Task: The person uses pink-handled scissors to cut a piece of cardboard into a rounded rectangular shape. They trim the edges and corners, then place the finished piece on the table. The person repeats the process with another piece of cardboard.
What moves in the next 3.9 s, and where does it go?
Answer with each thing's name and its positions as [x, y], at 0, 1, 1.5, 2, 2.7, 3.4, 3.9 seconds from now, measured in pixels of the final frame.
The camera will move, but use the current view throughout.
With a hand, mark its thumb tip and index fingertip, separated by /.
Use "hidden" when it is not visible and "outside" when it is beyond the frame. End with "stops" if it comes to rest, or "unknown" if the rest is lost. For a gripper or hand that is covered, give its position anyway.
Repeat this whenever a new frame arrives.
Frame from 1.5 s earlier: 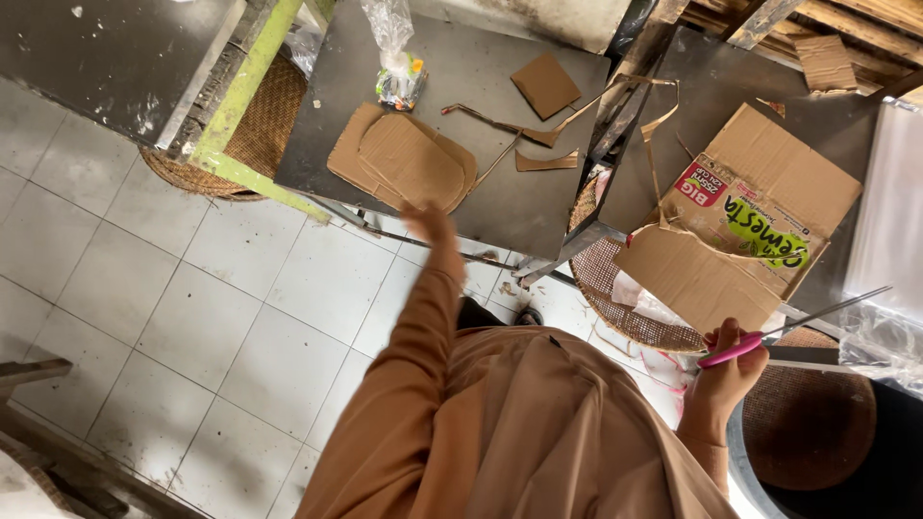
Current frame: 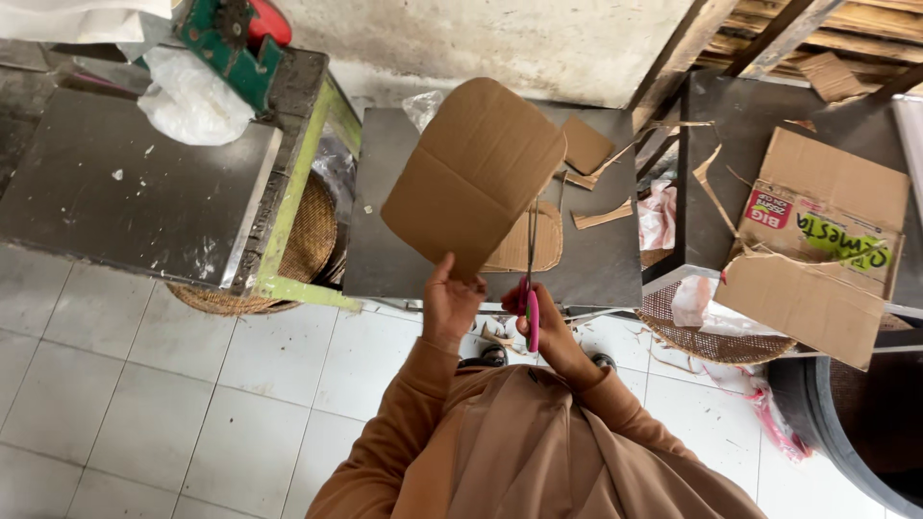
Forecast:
pink-handled scissors: [529, 285] [633, 260] [584, 294] [565, 314] [587, 318] [577, 320] [574, 320]
rounded cardboard piece with a crease: [473, 176] [507, 219] [449, 224] [468, 238] [468, 226] [480, 182] [476, 175]
left hand: [447, 255]/[453, 249] [514, 322]/[525, 291] [485, 290]/[481, 270] [509, 306]/[510, 288] [503, 319]/[506, 318] [460, 275]/[449, 244] [525, 312]/[500, 288]
right hand: [518, 319]/[512, 294] [598, 283]/[607, 269] [579, 339]/[556, 301] [559, 343]/[541, 316] [575, 354]/[561, 329] [566, 359]/[563, 344] [561, 358]/[560, 343]

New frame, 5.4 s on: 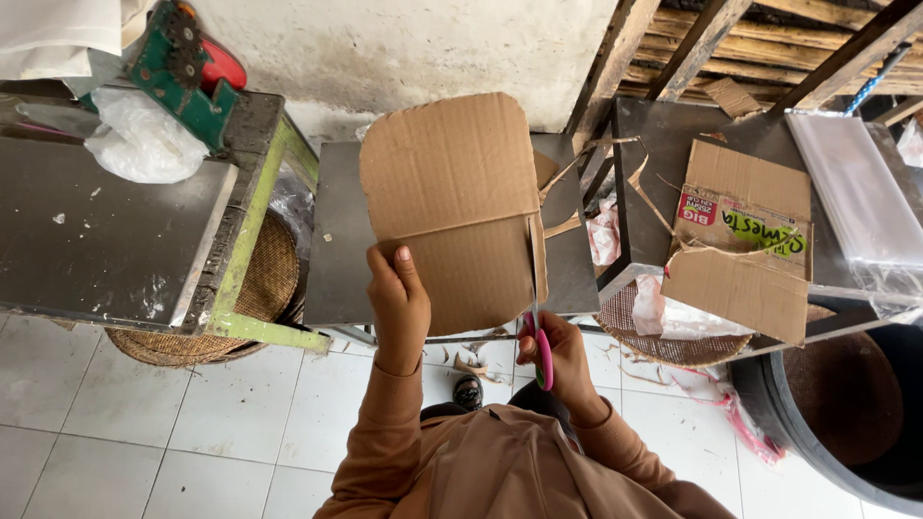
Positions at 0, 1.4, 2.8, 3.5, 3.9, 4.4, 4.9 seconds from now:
pink-handled scissors: [537, 317] [518, 330] [551, 323] [555, 311] [555, 313] [544, 321] [544, 315]
rounded cardboard piece with a crease: [454, 216] [447, 252] [481, 295] [477, 300] [451, 301] [422, 284] [451, 267]
left hand: [404, 250]/[401, 251] [394, 265]/[390, 269] [432, 318]/[421, 315] [424, 318]/[414, 313] [396, 301]/[386, 299] [374, 270]/[376, 264] [502, 319]/[501, 291]
right hand: [522, 343]/[519, 337] [533, 343]/[501, 355] [546, 332]/[525, 331] [559, 330]/[534, 330] [553, 349]/[535, 327] [535, 345]/[531, 344] [534, 330]/[527, 339]

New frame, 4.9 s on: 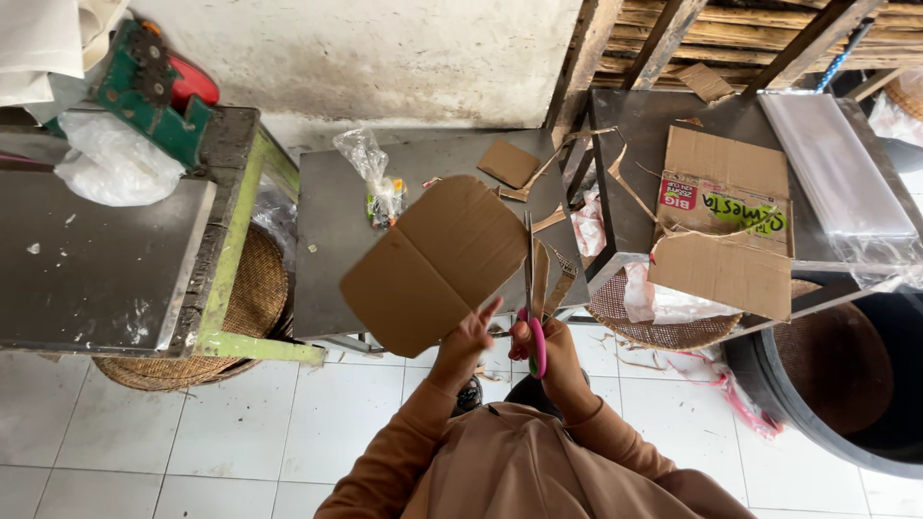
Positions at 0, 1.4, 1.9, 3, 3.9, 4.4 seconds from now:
pink-handled scissors: [529, 310] [555, 312] [525, 296] [537, 317] [550, 322] [625, 316]
rounded cardboard piece with a crease: [433, 267] [436, 234] [453, 276] [430, 283] [460, 279] [439, 199]
left hand: [487, 316]/[485, 289] [408, 272]/[412, 269] [397, 275]/[402, 277] [378, 260]/[375, 251] [434, 239]/[430, 229] [399, 189]/[400, 194]
right hand: [520, 325]/[514, 335] [569, 341]/[527, 319] [511, 335]/[516, 299] [524, 347]/[523, 335] [536, 341]/[535, 342] [609, 324]/[593, 329]

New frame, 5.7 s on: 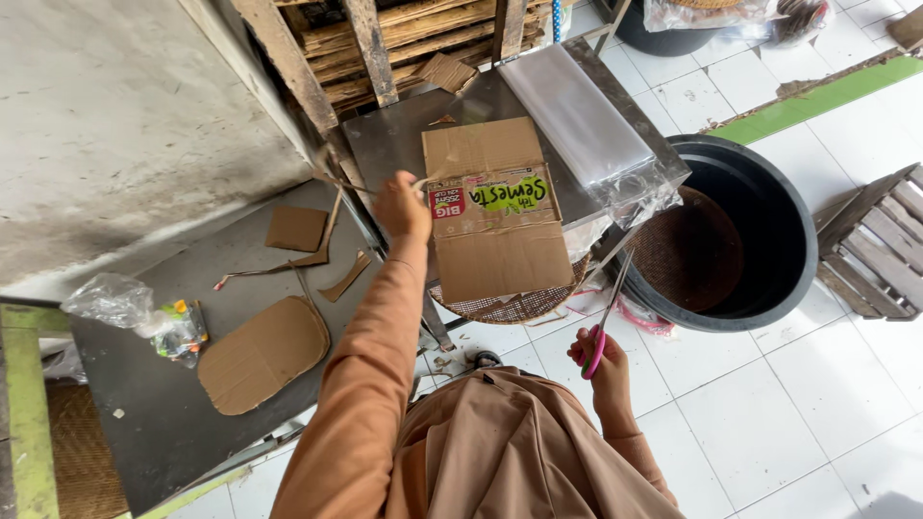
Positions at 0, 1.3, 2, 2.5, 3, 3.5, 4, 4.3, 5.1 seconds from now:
pink-handled scissors: [604, 320] [516, 307] [514, 304] [510, 317] [513, 312] [522, 319] [526, 324] [528, 324] [514, 326]
folded cardboard sheet with printed label: [493, 206] [485, 213] [490, 222] [482, 223] [496, 229] [531, 246] [516, 239] [553, 247] [513, 228]
thin curved cardboard strip: [433, 176] [473, 132] stops
left hand: [426, 190]/[420, 180] [425, 257]/[412, 245] [426, 261]/[415, 250] [424, 265]/[398, 253] [435, 276]/[405, 261] [447, 289]/[415, 267] [447, 299]/[420, 273] [455, 313]/[440, 285] [408, 259]/[418, 255]
right hand: [582, 330]/[576, 343] [523, 330]/[504, 332] [530, 319]/[503, 331] [514, 328]/[509, 346] [511, 324]/[502, 338] [514, 335]/[503, 348] [517, 332]/[509, 349] [524, 356]/[507, 342] [509, 372]/[510, 334]

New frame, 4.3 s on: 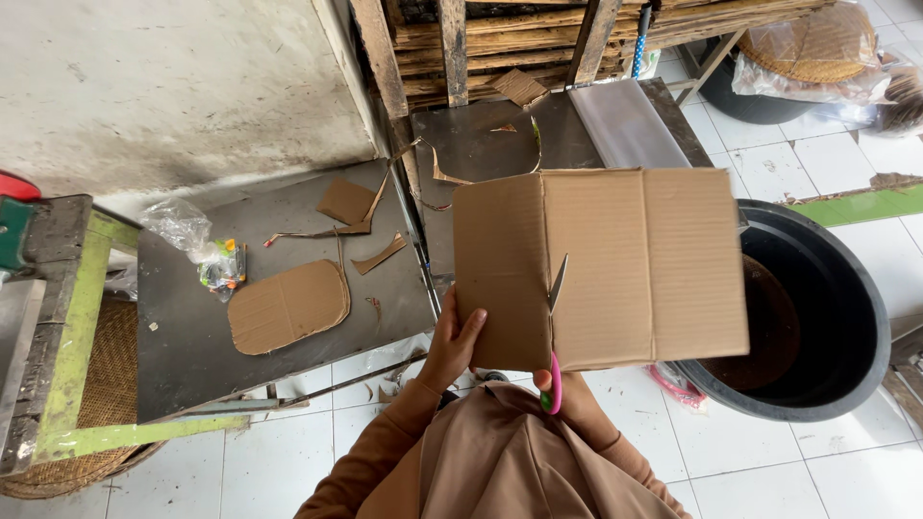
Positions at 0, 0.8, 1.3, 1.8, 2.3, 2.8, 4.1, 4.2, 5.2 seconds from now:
pink-handled scissors: [552, 339] [537, 336] [550, 345] [556, 338] [542, 346] [535, 349] [540, 307] [537, 306] [531, 342]
folded cardboard sheet with printed label: [594, 267] [559, 242] [485, 187] [503, 202] [506, 189] [506, 172] [506, 201] [490, 204] [467, 251]
left hand: [480, 309]/[473, 280] [448, 249]/[459, 248] [423, 236]/[408, 205] [435, 249]/[421, 214] [423, 237]/[406, 203] [415, 220]/[400, 184] [436, 258]/[415, 228] [433, 263]/[415, 233] [389, 243]/[400, 236]
right hand: [541, 368]/[528, 354] [521, 379]/[532, 344] [613, 388]/[529, 389] [605, 382]/[529, 378] [595, 376]/[522, 386] [589, 382]/[519, 391] [571, 348]/[516, 328] [568, 348]/[517, 330] [529, 367]/[515, 350]

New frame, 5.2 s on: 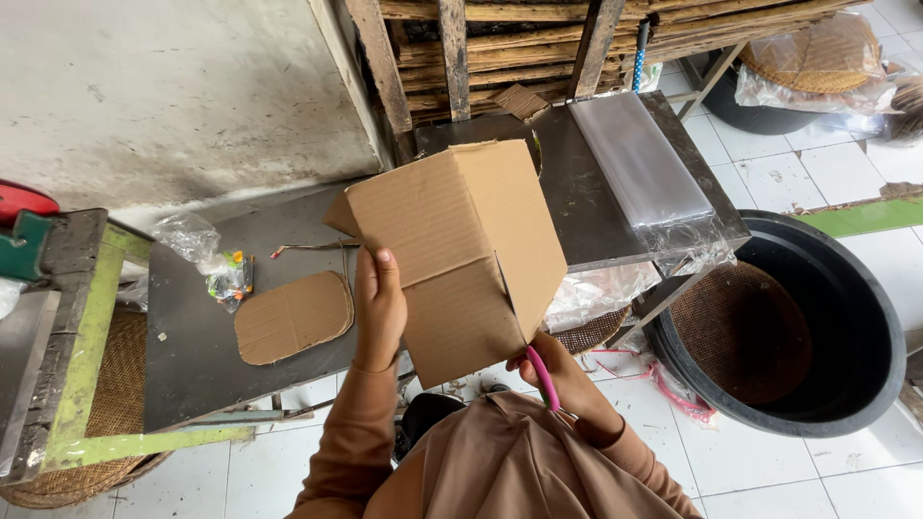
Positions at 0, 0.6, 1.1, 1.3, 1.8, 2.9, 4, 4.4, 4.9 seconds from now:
pink-handled scissors: [528, 346] [531, 352] [523, 347] [516, 339] [541, 346] [546, 310] [531, 228] [512, 190] [501, 180]
folded cardboard sheet with printed label: [461, 257] [527, 253] [522, 251] [514, 244] [456, 192] [475, 265] [516, 213] [525, 202] [536, 195]
left hand: [385, 250]/[396, 244] [394, 274]/[403, 283] [393, 265]/[401, 273] [390, 229]/[399, 232] [384, 155]/[386, 164] [436, 241]/[442, 236] [444, 203]/[445, 206] [435, 195]/[435, 201] [390, 193]/[394, 199]
right hand: [525, 370]/[513, 354] [544, 386]/[536, 384] [530, 373]/[514, 368] [529, 364]/[502, 376] [596, 372]/[537, 398] [580, 348]/[504, 319] [530, 235]/[505, 243] [511, 195]/[487, 215] [490, 186]/[486, 207]

